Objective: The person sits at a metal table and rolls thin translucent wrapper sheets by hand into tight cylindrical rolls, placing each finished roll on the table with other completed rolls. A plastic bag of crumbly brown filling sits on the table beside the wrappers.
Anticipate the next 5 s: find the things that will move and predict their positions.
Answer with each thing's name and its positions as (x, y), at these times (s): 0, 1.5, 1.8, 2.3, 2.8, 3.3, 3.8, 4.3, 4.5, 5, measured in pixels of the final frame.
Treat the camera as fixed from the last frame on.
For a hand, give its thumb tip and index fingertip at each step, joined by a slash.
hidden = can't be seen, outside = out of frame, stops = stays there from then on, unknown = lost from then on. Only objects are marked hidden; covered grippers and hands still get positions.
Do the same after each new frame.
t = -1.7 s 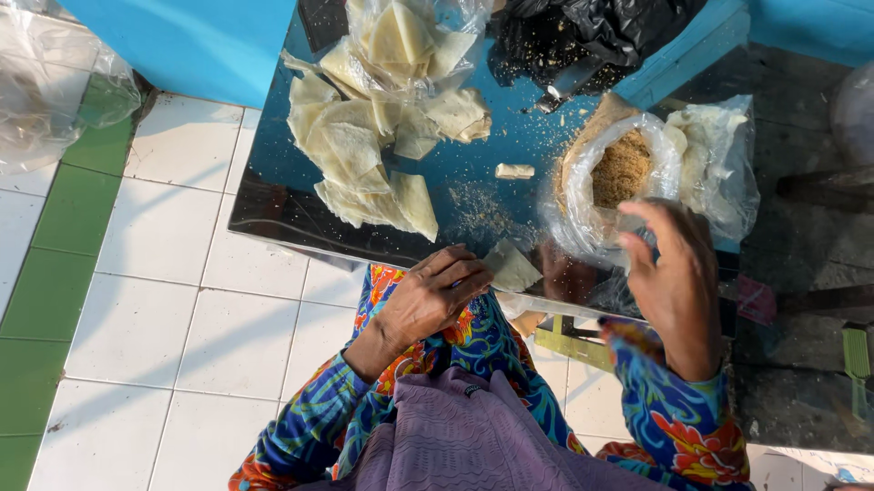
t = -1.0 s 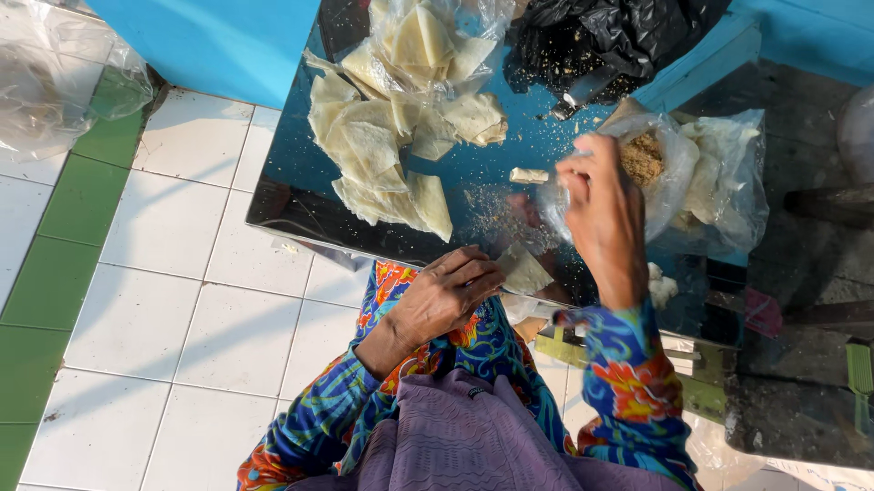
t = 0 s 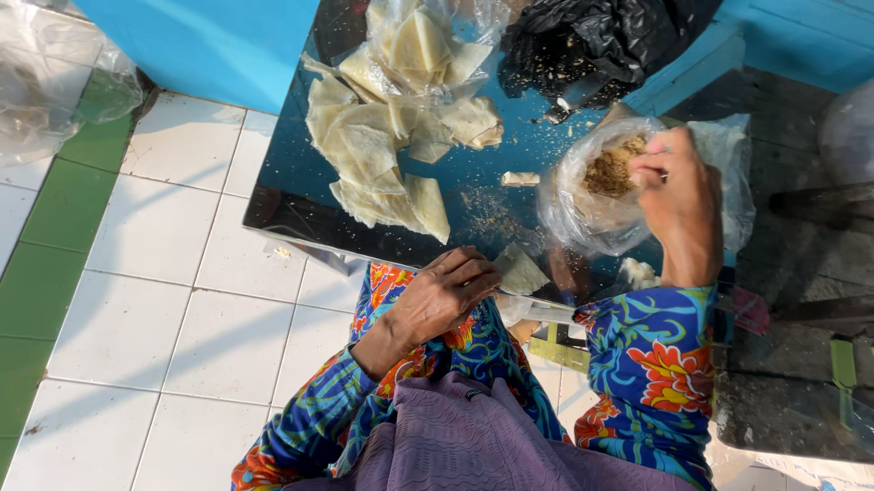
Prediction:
left hand: (486, 297)/(498, 277) (495, 277)/(491, 271) (486, 294)/(503, 272) (486, 303)/(503, 274) (488, 297)/(504, 275) (504, 288)/(506, 271) (500, 268)/(503, 262) (490, 279)/(497, 262) (494, 271)/(500, 255) (488, 299)/(492, 266)
right hand: (644, 172)/(654, 151) (547, 282)/(555, 249) (546, 284)/(552, 247) (546, 286)/(548, 239) (535, 295)/(536, 250) (525, 272)/(523, 228) (523, 270)/(522, 223) (525, 271)/(529, 238) (525, 267)/(529, 223) (534, 273)/(529, 243)

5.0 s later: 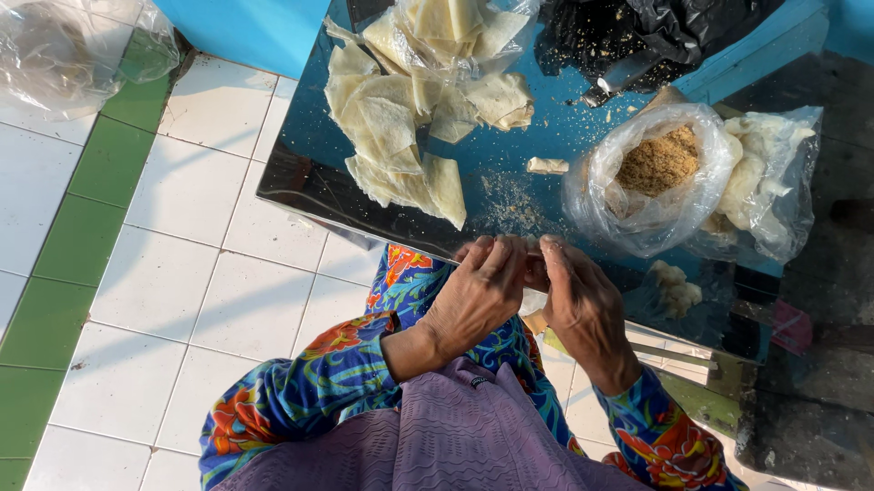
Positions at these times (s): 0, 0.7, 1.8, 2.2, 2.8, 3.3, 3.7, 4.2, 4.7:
thin translucent wrapper sheet: (533, 254) (538, 199) (560, 134) stops
thin translucent wrapper sheet: (444, 190) (448, 186) (558, 200) (532, 257) stops
left hand: (501, 291)/(509, 257) (441, 219)/(450, 197) (526, 204)/(528, 191) (487, 284)/(514, 259) (480, 291)/(511, 267) (483, 289)/(511, 264) (485, 287)/(508, 266) stops
right hand: (555, 268)/(550, 236) (552, 207)/(571, 152) (591, 192)/(616, 137) (654, 317)/(637, 272) (616, 298)/(575, 265) (558, 265)/(544, 228) (600, 290)/(553, 273) (640, 183)/(643, 149) (618, 197)/(636, 184)

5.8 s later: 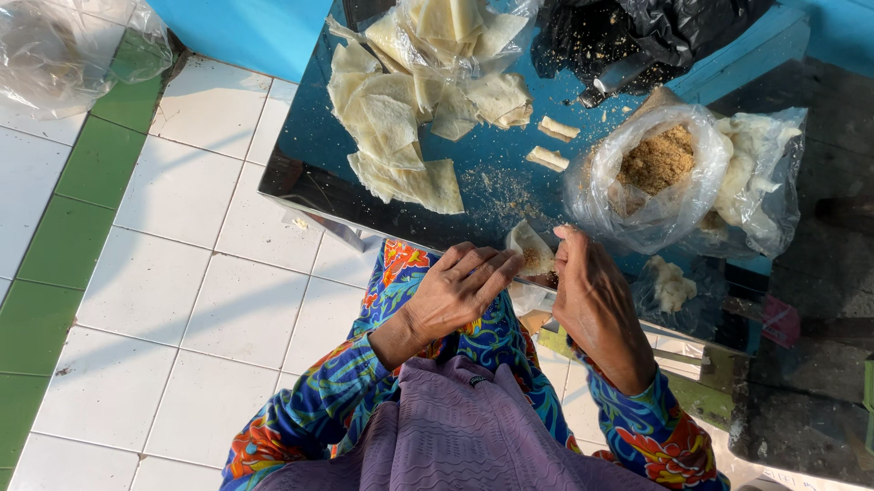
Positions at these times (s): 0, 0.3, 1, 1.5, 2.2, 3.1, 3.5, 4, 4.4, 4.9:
thin translucent wrapper sheet: (530, 251) (528, 250) (524, 238) (523, 251) (532, 240) (517, 212) (561, 137) stops
thin translucent wrapper sheet: (441, 187) (441, 187) (441, 187) (441, 187) (441, 187) (444, 185) (459, 201) (526, 247) (526, 252) (525, 256)
left hand: (493, 287)/(517, 254) (491, 288)/(518, 260) (511, 267)/(523, 242) (511, 249)/(508, 245) (512, 253)/(511, 235) (431, 195)/(436, 174) (451, 194)/(445, 183) (492, 287)/(517, 260) (487, 286)/(518, 263) (484, 288)/(513, 263)
right hand: (564, 270)/(561, 233) (554, 267)/(558, 228) (539, 252)/(539, 210) (532, 251)/(533, 206) (539, 243)/(547, 201) (529, 216)/(533, 165) (503, 218)/(515, 167) (627, 281)/(620, 248) (658, 310)/(645, 269) (560, 257)/(527, 215)

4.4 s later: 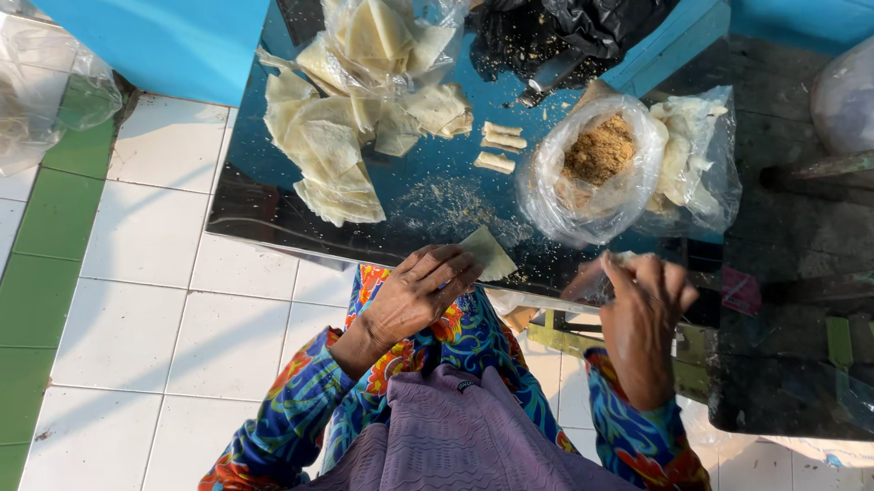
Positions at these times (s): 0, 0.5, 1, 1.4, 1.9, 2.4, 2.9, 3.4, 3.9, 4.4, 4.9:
left hand: (453, 293)/(479, 267) (450, 295)/(474, 268) (440, 286)/(468, 262) (445, 291)/(468, 264) (451, 284)/(465, 262) (458, 282)/(461, 259) (456, 277)/(457, 258) (451, 299)/(465, 263) (454, 296)/(469, 271) (461, 294)/(487, 267) (464, 295)/(483, 273)
right hand: (622, 294)/(604, 256) (519, 255)/(481, 218) (584, 258)/(538, 239) (576, 149)/(586, 122) (494, 257)/(499, 237) (513, 277)/(503, 259) (506, 275)/(499, 256) (503, 280)/(505, 261) (515, 271)/(519, 216) (513, 269)/(525, 209) (511, 266)/(515, 213)

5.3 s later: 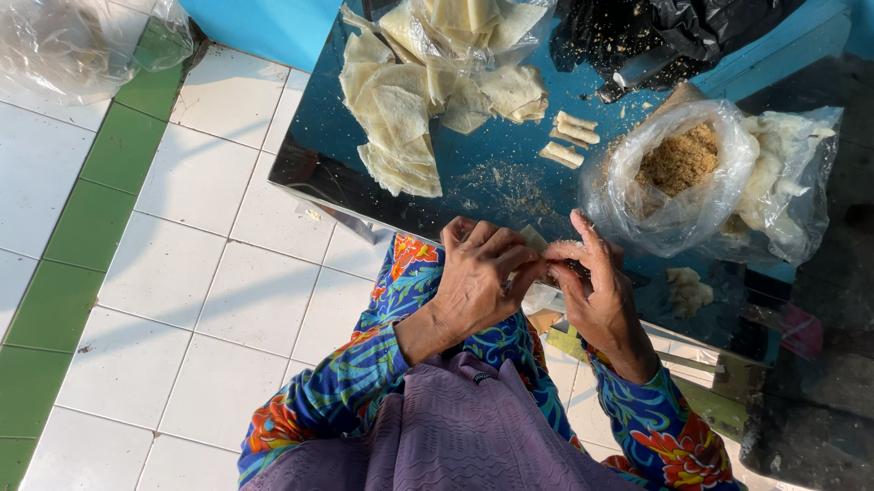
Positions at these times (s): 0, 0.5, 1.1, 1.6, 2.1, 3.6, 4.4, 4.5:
thin translucent wrapper sheet: (533, 250) (535, 253) (534, 252) (542, 261) (547, 232) (657, 158) (599, 177) (593, 176)
left hand: (537, 272)/(533, 261) (526, 268)/(530, 258) (524, 267)/(526, 257) (522, 263)/(521, 250) (546, 199)/(539, 195) (650, 141)/(636, 153) (568, 153)/(575, 158) (551, 148)/(558, 152)
right hand: (557, 267)/(578, 213) (555, 264)/(585, 220) (546, 273)/(580, 232) (562, 263)/(588, 221) (564, 205)/(584, 161) (662, 172)/(728, 129) (636, 175)/(683, 136) (638, 176)/(680, 141)

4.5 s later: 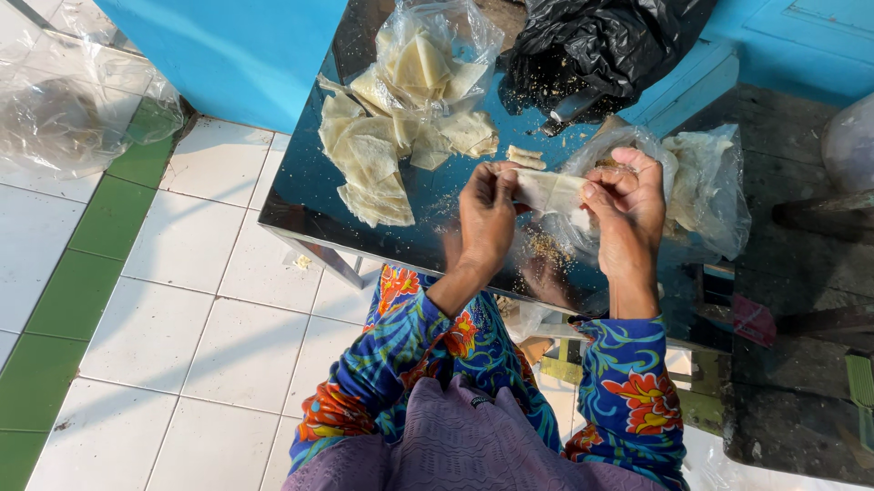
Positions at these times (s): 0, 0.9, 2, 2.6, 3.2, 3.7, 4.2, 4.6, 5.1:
thin translucent wrapper sheet: (550, 191) (485, 242) (486, 264) (486, 264) (486, 262) (487, 262) (470, 266) (488, 261) (489, 262)
left hand: (511, 171)/(517, 174) (521, 292)/(506, 260) (463, 292)/(473, 271) (455, 291)/(471, 272) (464, 281)/(460, 260) (465, 263)/(455, 259) (458, 259)/(455, 254) (464, 260)/(459, 257) (462, 268)/(470, 254)
right hand: (587, 187)/(617, 154) (581, 240)/(588, 211) (649, 331)/(630, 281) (540, 282)/(495, 247) (610, 231)/(586, 196) (605, 178)/(624, 146) (483, 265)/(479, 245) (514, 274)/(520, 245) (516, 274)/(515, 229)

